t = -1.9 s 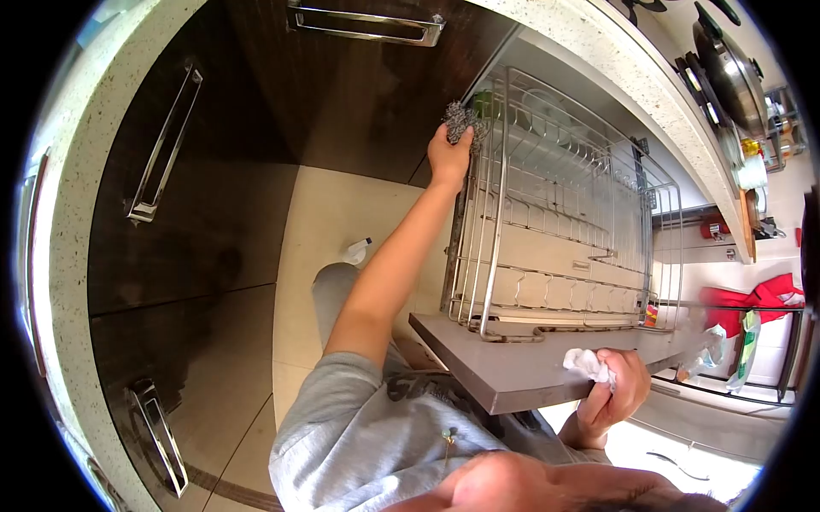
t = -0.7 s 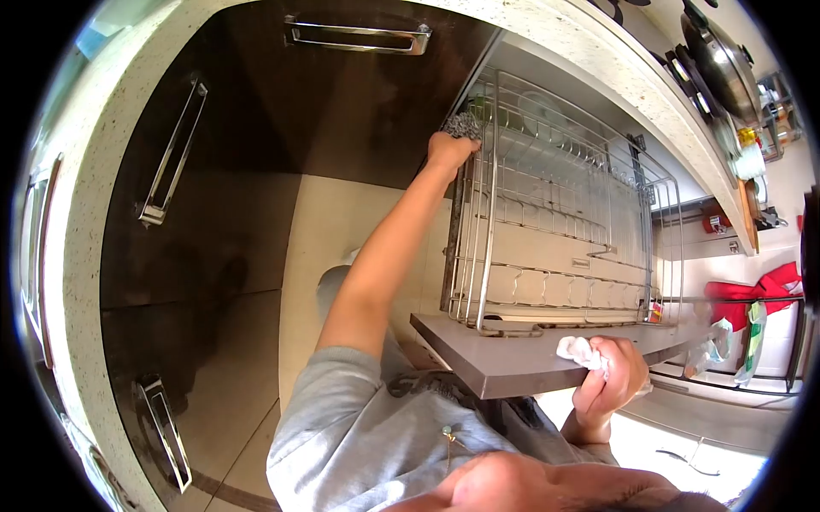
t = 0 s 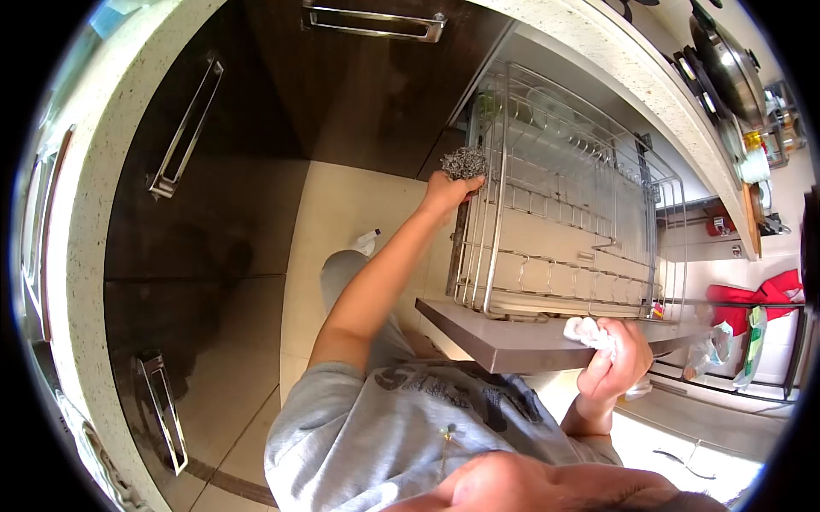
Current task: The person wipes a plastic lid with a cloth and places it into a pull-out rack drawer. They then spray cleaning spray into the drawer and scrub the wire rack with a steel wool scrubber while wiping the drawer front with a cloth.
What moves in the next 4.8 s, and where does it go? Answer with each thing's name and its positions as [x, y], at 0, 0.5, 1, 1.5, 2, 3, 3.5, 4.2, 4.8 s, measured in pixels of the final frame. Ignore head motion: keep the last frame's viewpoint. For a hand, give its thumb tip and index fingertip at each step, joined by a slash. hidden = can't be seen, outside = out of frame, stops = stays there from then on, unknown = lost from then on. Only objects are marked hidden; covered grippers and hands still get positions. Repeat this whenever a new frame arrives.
steel wool scrubber: [464, 164] [463, 173] [468, 182] [473, 164] [470, 196] [460, 272] [452, 275] [465, 290] [475, 236]
left hand: [484, 177]/[474, 178] [465, 156]/[469, 161] [478, 167]/[481, 174] [480, 170]/[466, 160] [480, 199]/[469, 191] [470, 277]/[462, 252] [458, 288]/[456, 264] [469, 303]/[477, 274] [484, 251]/[481, 224]

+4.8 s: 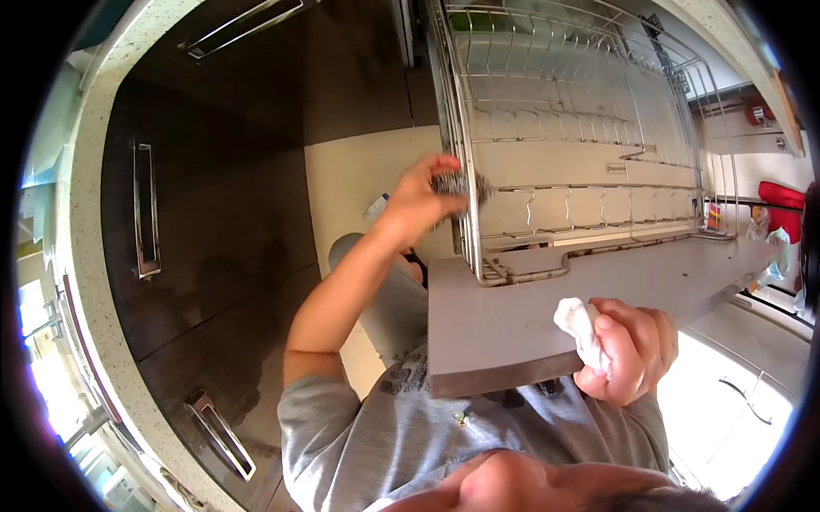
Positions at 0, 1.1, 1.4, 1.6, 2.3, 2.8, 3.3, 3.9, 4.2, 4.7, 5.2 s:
steel wool scrubber: [457, 189] [399, 96] [438, 127] [448, 209] [427, 144] [439, 161] [448, 182] [443, 130] [444, 162] [443, 142] [445, 173]
left hand: [472, 205]/[463, 171] [413, 104]/[399, 91] [443, 132]/[434, 112] [439, 209]/[448, 190] [431, 151]/[425, 134] [439, 168]/[439, 143] [443, 183]/[441, 160] [441, 151]/[439, 131] [444, 176]/[440, 163] [442, 161]/[437, 150] [443, 170]/[436, 159]

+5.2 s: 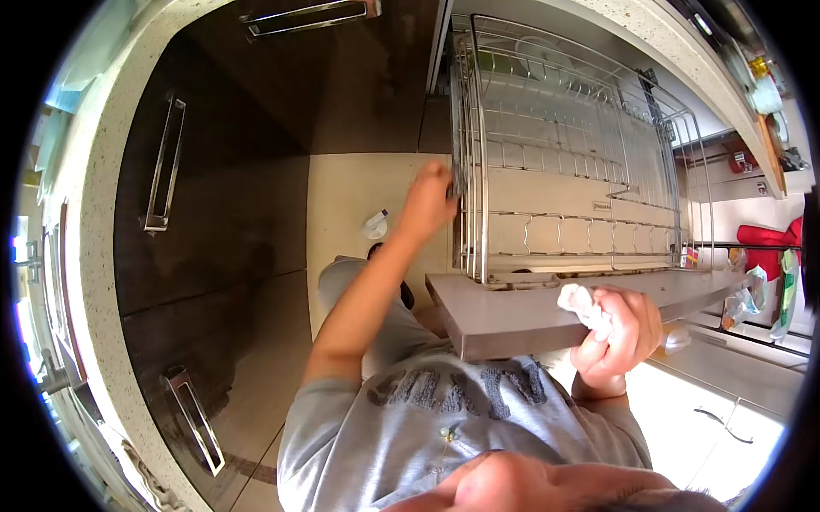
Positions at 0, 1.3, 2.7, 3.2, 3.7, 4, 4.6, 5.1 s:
steel wool scrubber: [454, 191] [448, 209] [452, 128] [537, 176] [562, 187] [543, 181] [604, 126] [648, 154]
crumpled white cloth: [583, 308] [582, 305] [613, 168] [695, 247] [692, 252] [691, 251] [692, 250] [595, 173]
left hand: [452, 188]/[447, 177] [454, 225]/[445, 209] [460, 128]/[457, 106] [519, 163]/[543, 162] [539, 177]/[560, 180] [529, 170]/[553, 174] [614, 138]/[611, 112] [670, 152]/[648, 132]
right hand: [600, 318]/[606, 293] [602, 316]/[605, 290] [621, 183]/[606, 172] [700, 263]/[706, 246] [693, 268]/[704, 253] [692, 268]/[702, 251] [699, 251]/[700, 234] [646, 190]/[661, 128]

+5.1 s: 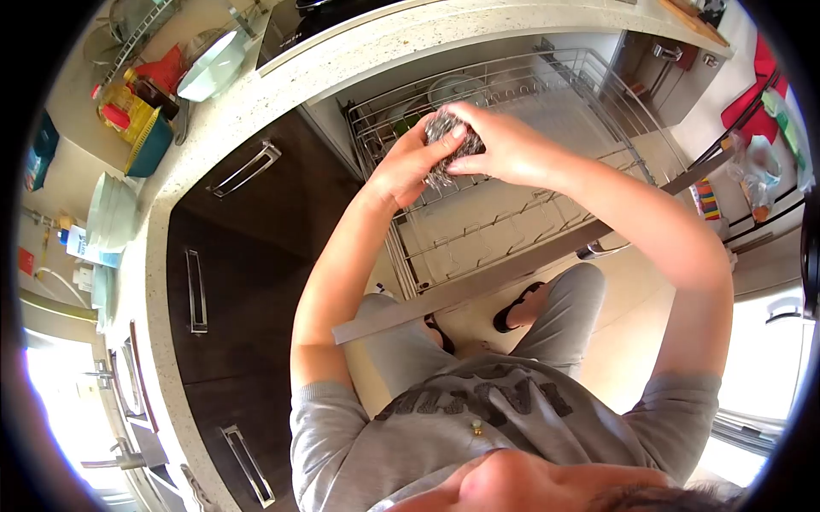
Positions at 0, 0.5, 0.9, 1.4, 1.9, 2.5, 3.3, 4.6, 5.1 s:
steel wool scrubber: [450, 141] [459, 183] [463, 188] [484, 183] [473, 191] [479, 194] [467, 147] [445, 159] [438, 166]
crumpled white cloth: [435, 182] [363, 188] [364, 196] stops
left hand: [455, 126]/[457, 120] [379, 176]/[359, 175] [379, 190]/[376, 185] stops
right hand: [457, 169]/[454, 111] [473, 189]/[464, 169] [483, 187]/[470, 176] [497, 180]/[484, 172] [490, 185]/[477, 178] [492, 191]/[478, 182] [473, 151]/[466, 144] [451, 152]/[447, 148] [449, 162]/[447, 157]

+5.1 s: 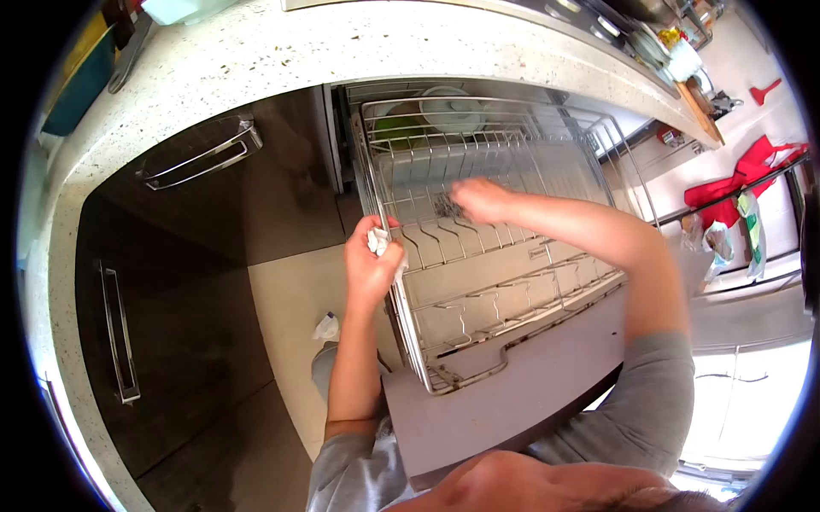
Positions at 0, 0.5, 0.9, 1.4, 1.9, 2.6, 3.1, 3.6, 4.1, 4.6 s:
steel wool scrubber: [448, 205] [420, 157] [422, 188] [434, 215] [395, 192] [454, 211] [474, 184] [495, 205] [495, 201] [482, 181]
right hand: [464, 205]/[461, 197] [438, 171]/[437, 166] [436, 194]/[436, 191] [443, 216]/[440, 211] [412, 203]/[410, 201] [468, 202]/[463, 201] [492, 196]/[488, 193] [511, 198]/[501, 196] [515, 199]/[507, 197] [500, 185]/[493, 181]

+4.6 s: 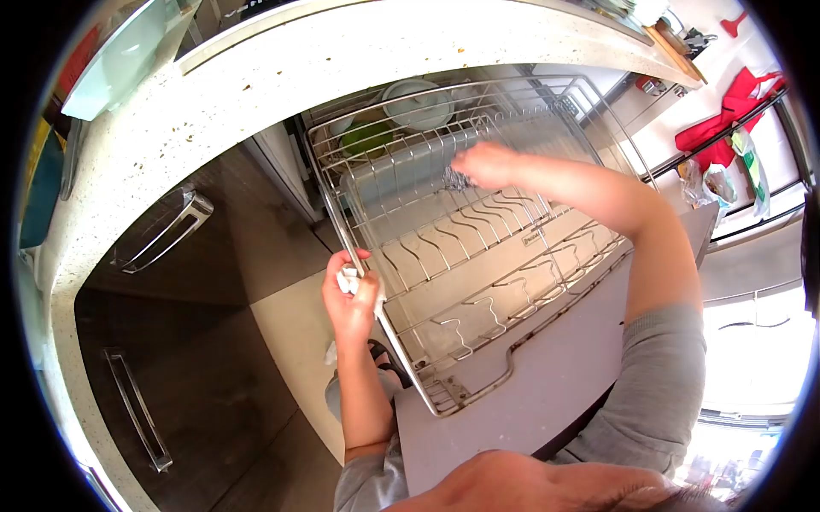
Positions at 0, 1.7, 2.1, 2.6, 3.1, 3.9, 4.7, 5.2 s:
steel wool scrubber: [456, 178] [499, 192] [487, 174] [482, 163] [462, 130] [453, 145] [436, 145] [425, 149]
right hand: [476, 179]/[468, 176] [498, 187]/[497, 181] [494, 179]/[495, 175] [495, 175]/[489, 169] [484, 139]/[477, 130] [471, 161]/[462, 149] [449, 153]/[449, 142] [438, 163]/[438, 149]

